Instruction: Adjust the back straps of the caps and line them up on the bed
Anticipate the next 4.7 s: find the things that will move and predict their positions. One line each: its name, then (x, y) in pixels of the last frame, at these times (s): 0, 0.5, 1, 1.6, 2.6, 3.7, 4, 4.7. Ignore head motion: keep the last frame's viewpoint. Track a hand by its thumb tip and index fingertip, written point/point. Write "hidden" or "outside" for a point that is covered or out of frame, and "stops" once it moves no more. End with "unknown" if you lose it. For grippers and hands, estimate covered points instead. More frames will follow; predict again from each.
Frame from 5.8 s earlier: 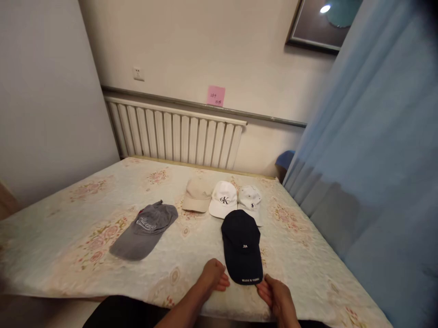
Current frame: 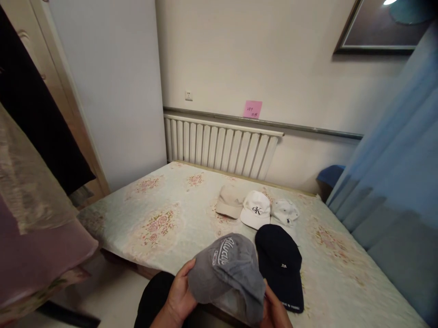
gray baseball cap with white lettering: (229, 272) (235, 271) (230, 266) (229, 255) (229, 274) (221, 278) stops
left hand: (198, 261)/(205, 259) (194, 250)/(205, 246) (217, 252)/(229, 251) (217, 239)/(229, 238) (215, 240)/(222, 238) (233, 261)/(236, 269) (234, 266)/(235, 268) (236, 274)/(232, 273)
right hand: (263, 278)/(254, 277) (263, 281)/(258, 272) (260, 273)/(255, 271) (259, 282)/(261, 274) (254, 261)/(255, 268) (241, 274)/(236, 267) (240, 277)/(235, 266) (238, 278)/(234, 266)

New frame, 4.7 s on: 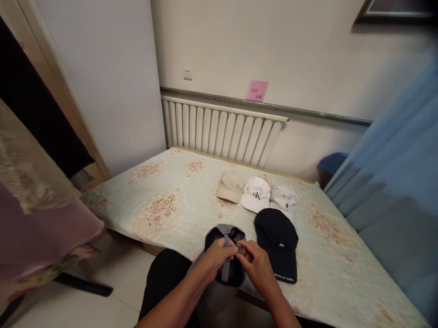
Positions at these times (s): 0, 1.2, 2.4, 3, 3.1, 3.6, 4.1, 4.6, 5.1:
left hand: (237, 251)/(234, 250) (233, 240)/(234, 249) (232, 244)/(230, 241) (235, 251)/(233, 244) (235, 251)/(233, 244) (234, 252)/(231, 246) (237, 252)/(232, 247) (237, 254)/(233, 252) (236, 257)/(232, 253)
right hand: (239, 255)/(236, 244) (242, 254)/(239, 247) (242, 255)/(239, 247) (240, 257)/(236, 249) (239, 258)/(235, 249) (239, 258)/(234, 249) (240, 258)/(235, 250) (239, 259)/(238, 254) (239, 261)/(237, 255)

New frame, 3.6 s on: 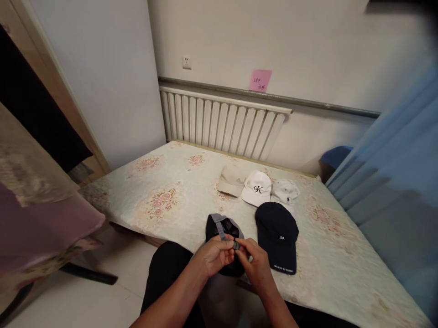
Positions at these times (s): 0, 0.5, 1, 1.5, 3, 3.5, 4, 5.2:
left hand: (235, 244)/(232, 239) (237, 245)/(232, 240) (237, 246)/(233, 245) (236, 249)/(233, 245) (237, 252)/(236, 244) (236, 249)/(236, 240) (235, 250)/(239, 240) (239, 244)/(241, 239)
right hand: (240, 251)/(234, 242) (240, 251)/(235, 242) (239, 252)/(238, 246) (239, 253)/(237, 248) (244, 250)/(238, 254) (252, 251)/(249, 256) (253, 247)/(252, 250) (246, 245)/(248, 246)

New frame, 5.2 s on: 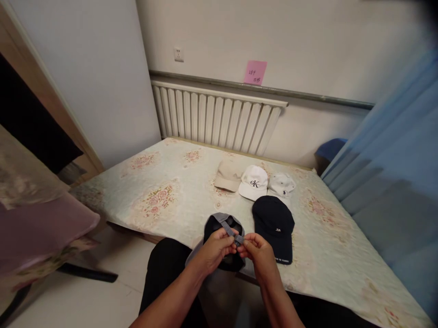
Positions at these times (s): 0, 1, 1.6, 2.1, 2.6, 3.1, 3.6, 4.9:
gray baseball cap with white lettering: (222, 240) (224, 237) (224, 236) (223, 236) (223, 238) (224, 240) (220, 239) (221, 202)
left hand: (236, 238)/(238, 233) (229, 248)/(241, 244) (232, 247)/(235, 245) (229, 250)/(233, 245) (229, 253)/(232, 249) (224, 239)/(227, 235) (233, 246)/(233, 246) (228, 197)/(227, 199)
right hand: (242, 239)/(244, 240) (240, 243)/(240, 243) (242, 243)/(243, 244) (240, 250)/(241, 250) (242, 250)/(237, 238) (239, 247)/(236, 251) (237, 247)/(235, 250) (239, 207)/(232, 198)

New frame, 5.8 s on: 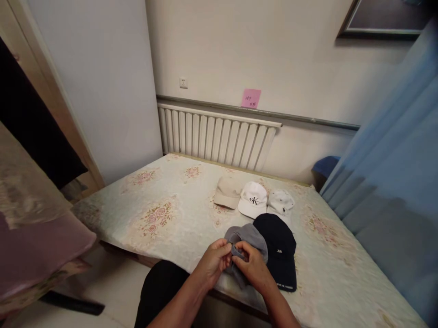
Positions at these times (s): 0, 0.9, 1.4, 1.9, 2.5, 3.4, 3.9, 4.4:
gray baseball cap with white lettering: (246, 246) (241, 265) (235, 277) (230, 262) (225, 273) stops
left hand: (233, 245)/(229, 250) (243, 261)/(240, 266) (239, 260)/(237, 265) (228, 247)/(228, 251) (237, 267)/(235, 268) (232, 277)/(233, 268) (231, 274)/(230, 275) (235, 272)/(233, 275)
right hand: (236, 257)/(232, 253) (245, 268)/(245, 273) (257, 270)/(247, 256) (251, 243)/(247, 243) (239, 274)/(235, 263) (236, 276)/(234, 275) (239, 260)/(239, 269) (240, 261)/(241, 264)

